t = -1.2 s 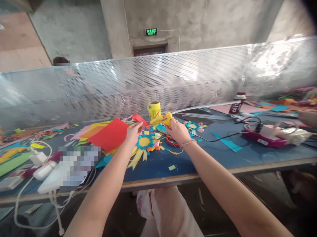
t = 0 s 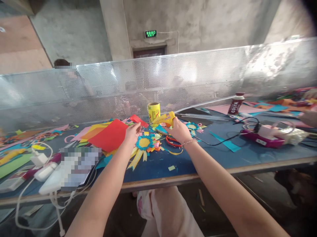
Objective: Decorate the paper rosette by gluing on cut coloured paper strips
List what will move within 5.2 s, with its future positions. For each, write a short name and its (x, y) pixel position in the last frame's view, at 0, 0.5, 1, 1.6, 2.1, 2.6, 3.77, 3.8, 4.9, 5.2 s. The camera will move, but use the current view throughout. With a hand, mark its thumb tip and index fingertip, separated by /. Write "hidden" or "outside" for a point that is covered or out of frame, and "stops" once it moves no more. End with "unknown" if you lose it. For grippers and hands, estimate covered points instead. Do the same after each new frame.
yellow hot glue gun: (166, 118) (184, 129) (190, 132) stops
looped red paper strip: (139, 120) (139, 121) (153, 126) (155, 127) (155, 127) (155, 127) (154, 126) (154, 126) (152, 125) (151, 124)
left hand: (141, 122)/(138, 124) (143, 122)/(140, 123) (155, 130)/(153, 131) (156, 127)/(155, 131) (155, 129)/(154, 129) (156, 128)/(154, 130) (155, 127)/(153, 129) (155, 127)/(153, 129) (154, 128)/(152, 128) (152, 125)/(150, 127)
right hand: (164, 126)/(171, 123) (187, 132)/(190, 130) (155, 128)/(156, 127) (155, 127)/(158, 129) (155, 128)/(158, 130) (156, 127)/(159, 129) (155, 128)/(159, 129) (155, 128)/(159, 129) (156, 131)/(156, 130) (156, 132)/(159, 128)

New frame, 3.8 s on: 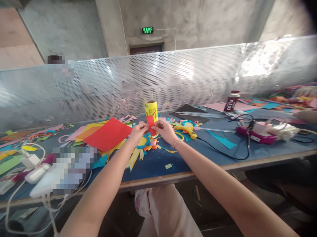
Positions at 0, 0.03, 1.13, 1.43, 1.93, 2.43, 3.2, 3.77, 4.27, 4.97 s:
yellow hot glue gun: (187, 130) (187, 130) (187, 130) (187, 130) (187, 130) (187, 130) (187, 130) hidden hidden (164, 118)
looped red paper strip: (151, 124) (151, 124) (149, 123) (147, 122) (148, 122) (148, 122) (147, 123) (142, 122) stops
left hand: (151, 126)/(150, 127) (151, 126)/(150, 127) (150, 126)/(148, 126) (148, 123)/(146, 125) (149, 124)/(148, 125) (149, 125)/(147, 124) (149, 125)/(146, 123) (143, 124)/(141, 121) (141, 123)/(138, 124) (141, 123)/(140, 123)
right hand: (151, 127)/(155, 127) (151, 127)/(155, 127) (153, 129)/(153, 129) (153, 130)/(156, 126) (153, 130)/(156, 125) (152, 130)/(154, 125) (155, 126)/(157, 120) unknown

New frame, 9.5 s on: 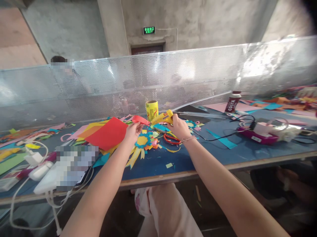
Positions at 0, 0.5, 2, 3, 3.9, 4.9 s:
yellow hot glue gun: (164, 117) (185, 116) (197, 125) stops
looped red paper strip: (141, 120) (142, 121) (173, 104) (168, 104) (162, 110) (158, 113)
blue and yellow paper rosette: (142, 140) (142, 140) (144, 143) (149, 122) (147, 119) (144, 121)
left hand: (140, 122)/(139, 122) (141, 122)/(140, 123) (142, 131)/(136, 129) (147, 125)/(148, 117) (146, 126)/(150, 128) (143, 124)/(146, 124)
right hand: (168, 123)/(170, 120) (179, 122)/(187, 119) (174, 104)/(174, 104) (168, 107)/(169, 103) (160, 114)/(167, 113) (157, 116)/(157, 114)

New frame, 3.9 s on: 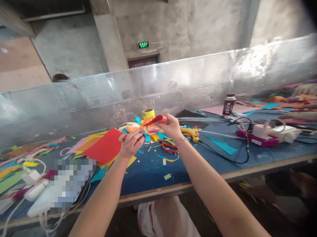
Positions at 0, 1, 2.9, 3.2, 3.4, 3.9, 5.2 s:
looped red paper strip: (155, 120) (151, 123) (143, 118) (142, 117) (141, 119) (142, 119) (147, 115)
blue and yellow paper rosette: (141, 130) (138, 131) (143, 136) (142, 136) (141, 136) (138, 131) (146, 128)
left hand: (141, 137)/(145, 139) (139, 134)/(142, 134) (141, 130)/(135, 124) (139, 130)/(135, 124) (139, 130)/(134, 125) (140, 132)/(135, 124) (129, 126)/(122, 121)
right hand: (153, 123)/(160, 123) (151, 126)/(151, 123) (142, 118)/(146, 124) (143, 117)/(139, 119) unknown

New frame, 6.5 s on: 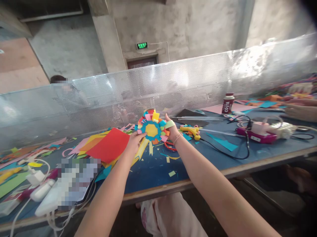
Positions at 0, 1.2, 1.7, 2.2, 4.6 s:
blue and yellow paper rosette: (152, 130) (150, 128) (147, 127) (148, 130) (149, 142)
large red paper sheet: (109, 145) (109, 145) (109, 145) (109, 145) (111, 119)
left hand: (148, 133)/(145, 132) (146, 132)/(143, 133) (146, 131)/(143, 131) (140, 129)/(137, 130) (110, 113)/(113, 113)
right hand: (162, 113)/(151, 121) (165, 112)/(155, 120) (152, 126)/(152, 122) (152, 128)/(153, 125) (160, 128)/(158, 126)

